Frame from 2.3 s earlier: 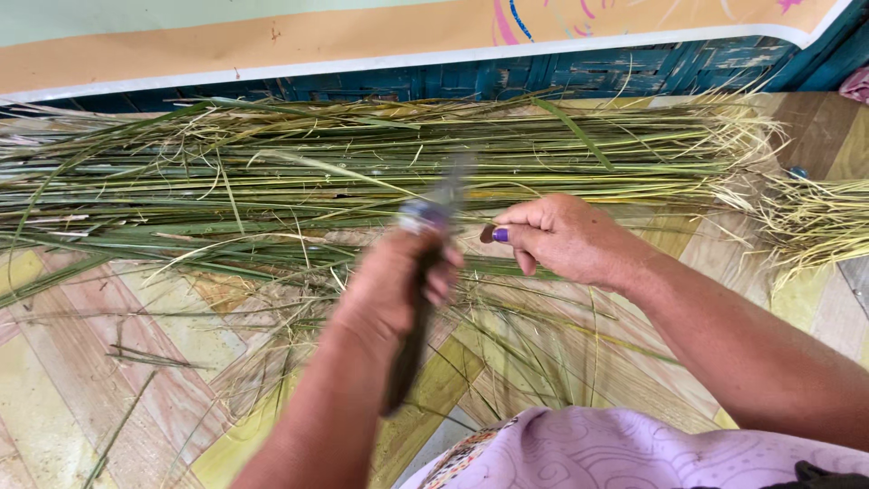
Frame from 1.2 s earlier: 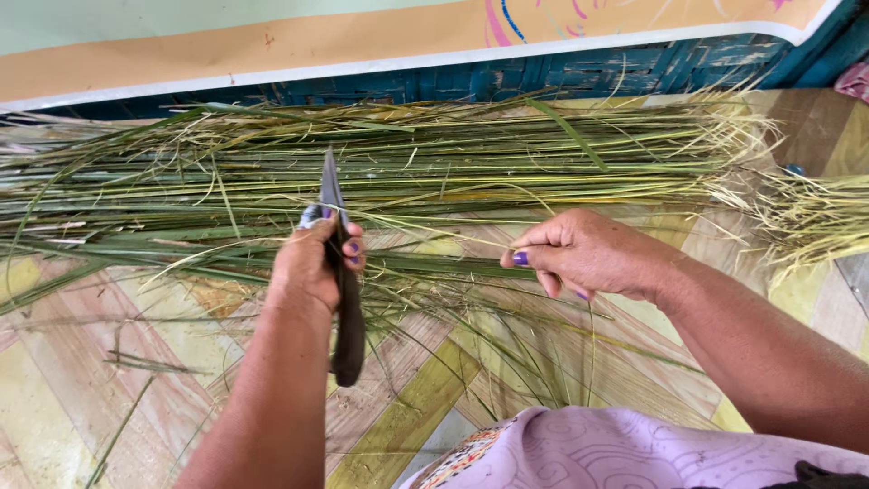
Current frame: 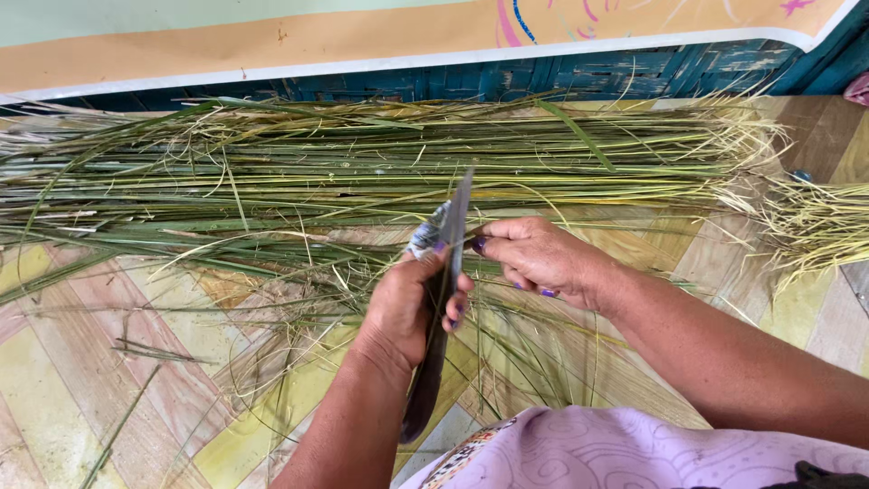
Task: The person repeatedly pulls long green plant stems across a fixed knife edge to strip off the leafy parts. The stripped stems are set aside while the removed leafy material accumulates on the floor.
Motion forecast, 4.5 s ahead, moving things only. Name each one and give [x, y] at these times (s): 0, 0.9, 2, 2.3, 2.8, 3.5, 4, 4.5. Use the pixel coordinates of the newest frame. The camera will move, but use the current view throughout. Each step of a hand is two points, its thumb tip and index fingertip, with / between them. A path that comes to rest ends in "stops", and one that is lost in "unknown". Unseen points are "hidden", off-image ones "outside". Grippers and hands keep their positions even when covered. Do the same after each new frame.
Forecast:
knife with dark handle: [440, 299] [464, 270] [677, 289] [724, 275] [587, 275] [408, 292] [395, 326] [402, 336]
thin stripped plant stem: [394, 220] [495, 238] outside outside hidden hidden hidden hidden
left hand: [438, 252]/[448, 254] [450, 221]/[456, 227] [718, 249]/[715, 264] [770, 234]/[763, 251] [607, 229]/[609, 238] [395, 238]/[404, 247] [379, 268]/[387, 275] [388, 278]/[397, 287]
right hand: [483, 248]/[464, 246] [530, 244]/[512, 257] [813, 253]/[779, 240] outside/[849, 225] [681, 208]/[662, 202] [542, 203]/[545, 189] [541, 267]/[540, 251] [574, 128]/[567, 127]

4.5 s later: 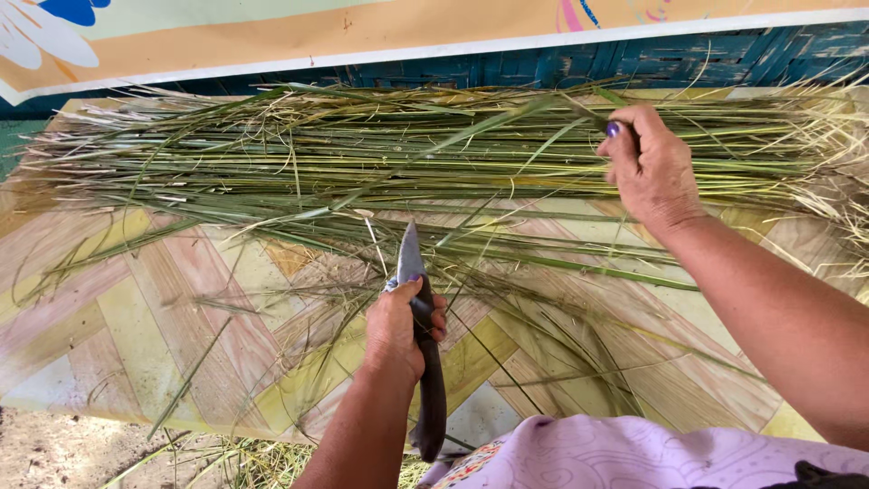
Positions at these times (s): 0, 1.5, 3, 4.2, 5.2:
knife with dark handle: [424, 336] [350, 347] [488, 300] [451, 277] [454, 269]
bunch of green leaf scraps: [455, 269] [306, 343] [268, 333] stops
long green leafy stem: hidden hidden [295, 166] [319, 154] [357, 182]
left hand: [414, 279]/[423, 288] [332, 302]/[343, 307] [496, 244]/[510, 239] [458, 214]/[462, 222] [451, 216]/[455, 218]
right hand: [613, 135]/[608, 133] [596, 278]/[593, 252] [535, 209]/[526, 221] [527, 210]/[529, 227] [510, 216]/[490, 208]

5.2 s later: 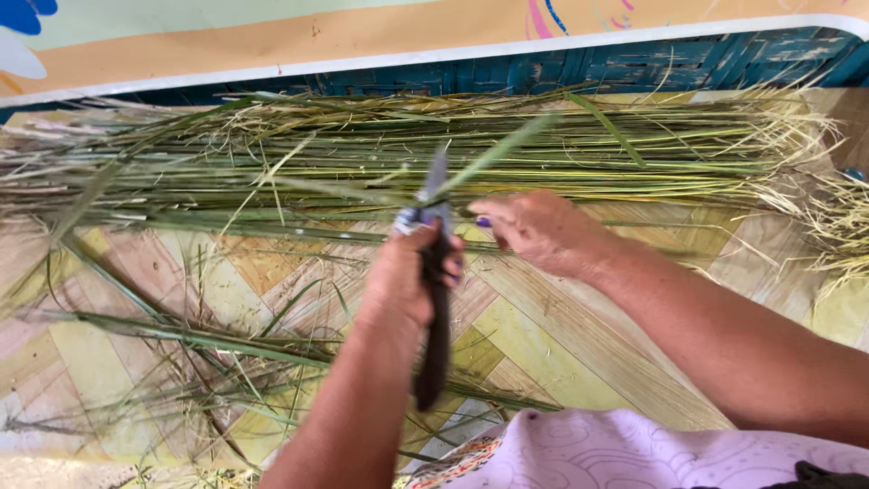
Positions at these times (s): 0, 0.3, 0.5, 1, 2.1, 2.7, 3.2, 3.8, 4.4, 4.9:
knife with dark handle: [434, 276] [340, 272] [408, 285] [356, 284] [389, 299] [455, 317] [259, 295] [215, 325] [410, 271] [412, 258]
long green leafy stem: [333, 192] [325, 215] [338, 216] [307, 217] [318, 222] [351, 217] [347, 220] [405, 156] [349, 156] [366, 174]
left hand: [429, 223]/[433, 224] [324, 224]/[331, 221] [388, 230]/[390, 229] [341, 234]/[342, 232] [378, 244]/[382, 249] [460, 261]/[458, 254] [243, 249]/[241, 241] [190, 282]/[199, 280] [427, 225]/[428, 223] [418, 208]/[425, 204]
right hand: [488, 220]/[468, 213] [531, 226]/[504, 216] [482, 228]/[464, 223] [490, 233]/[466, 220] [461, 240]/[447, 245] [488, 233]/[480, 241] [559, 204]/[542, 201] [581, 191]/[569, 194] [512, 214]/[500, 234] [526, 222]/[522, 223]

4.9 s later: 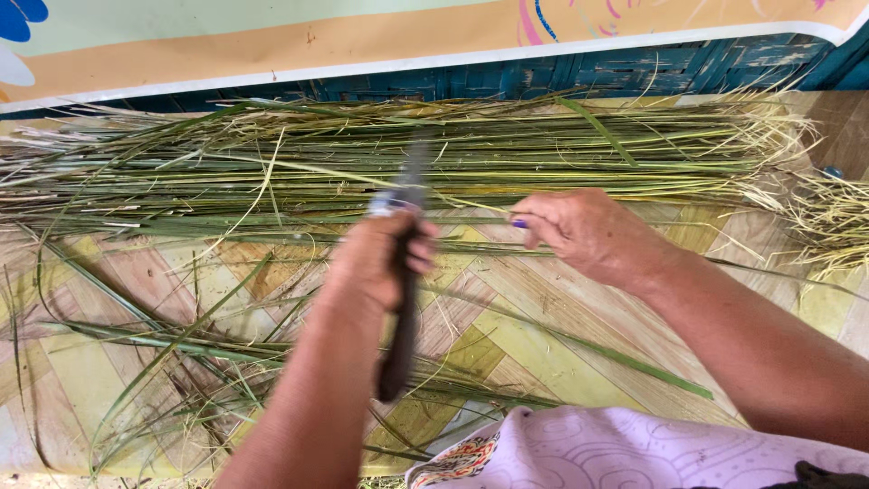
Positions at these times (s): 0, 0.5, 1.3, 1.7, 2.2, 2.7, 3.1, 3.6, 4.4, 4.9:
knife with dark handle: [406, 261] [448, 286] [316, 240] [338, 261] [374, 228] [391, 262] [435, 252] [436, 277] [371, 250] [423, 265]
long green leafy stem: [360, 178] [360, 167] [407, 181] [466, 153] [461, 200] [488, 141] [401, 203] [399, 222] [418, 217] [454, 201]
left hand: [413, 211]/[419, 208] [456, 224]/[459, 225] [309, 193]/[312, 188] [348, 217]/[346, 215] [373, 179]/[373, 180] [381, 204]/[400, 231] [434, 202]/[440, 221] [434, 223]/[440, 223] [367, 211]/[378, 206] [433, 209]/[437, 211]
right hand: [520, 224]/[515, 225] [533, 217]/[524, 230] [567, 204]/[549, 214] [585, 200]/[566, 208] [562, 236]/[558, 246] [675, 82]/[652, 91] [598, 176]/[571, 198] [526, 234]/[514, 215] [556, 227]/[543, 225] [557, 225]/[544, 212]

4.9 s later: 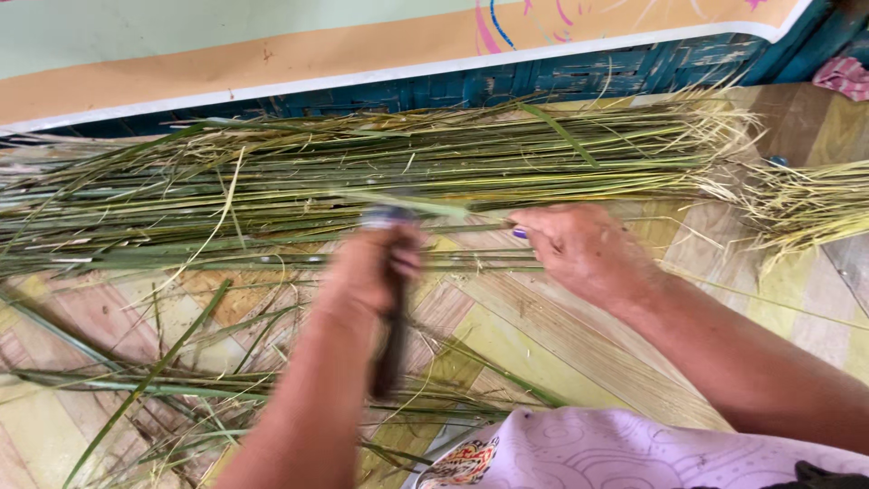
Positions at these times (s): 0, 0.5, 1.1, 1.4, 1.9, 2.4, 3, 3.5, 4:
knife with dark handle: [394, 278] [417, 275] [394, 257] [452, 296] [405, 272] [339, 273] [454, 306] [470, 300] [467, 285]
long green leafy stem: [421, 213] [442, 226] [432, 223] [428, 204] [437, 216] [431, 214] [459, 219] [474, 223] [511, 236]
left hand: [400, 222]/[405, 223] [412, 226]/[414, 225] [386, 208]/[392, 211] [452, 246]/[458, 251] [401, 225]/[404, 226] [330, 226]/[336, 225] [459, 254]/[465, 266] [475, 245]/[484, 253] [480, 256]/[482, 259]
right hand: [522, 231]/[509, 219] [502, 248]/[492, 249] [486, 236]/[472, 238] [500, 223]/[495, 229] [496, 234]/[490, 236] [517, 243]/[511, 247] [487, 235]/[479, 252] [498, 241]/[488, 246] [504, 247]/[507, 264]

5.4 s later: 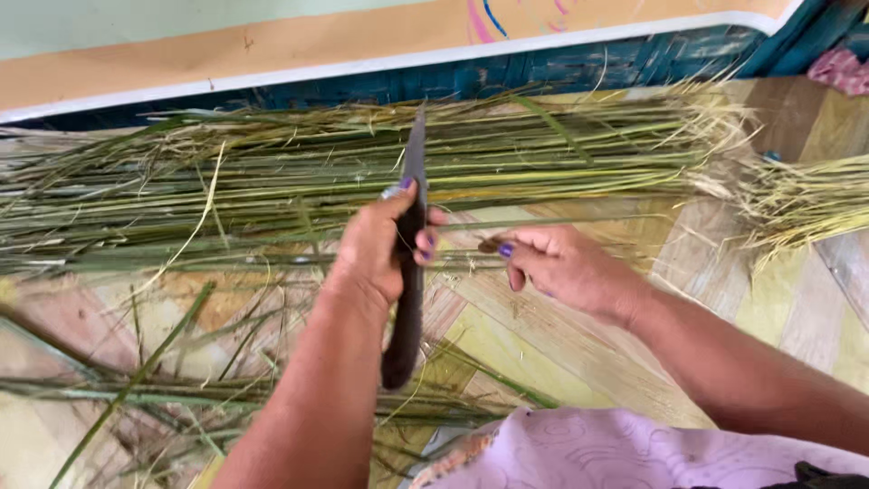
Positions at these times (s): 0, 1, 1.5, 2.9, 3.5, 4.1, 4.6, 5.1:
knife with dark handle: [410, 244] [560, 255] [690, 260] [398, 312] [422, 272] [471, 297] [434, 280] [462, 297]
long green leafy stem: [543, 238] [746, 231] outside hidden hidden hidden hidden hidden
long green leafy stem: hidden hidden hidden [355, 212] [227, 211] [219, 153] [204, 118] [231, 167]
left hand: [405, 194]/[411, 201] [582, 202]/[585, 215] [742, 212]/[734, 219] [386, 252]/[399, 259] [423, 224]/[435, 228] [466, 236]/[479, 237] [403, 206]/[417, 217] [455, 232]/[459, 232]
right hand: [507, 258]/[487, 258] [691, 248]/[649, 220] [774, 222]/[739, 222] [545, 199]/[543, 194] [519, 178]/[494, 165] [497, 192]/[484, 211] [480, 211]/[465, 202] [479, 202]/[478, 193]

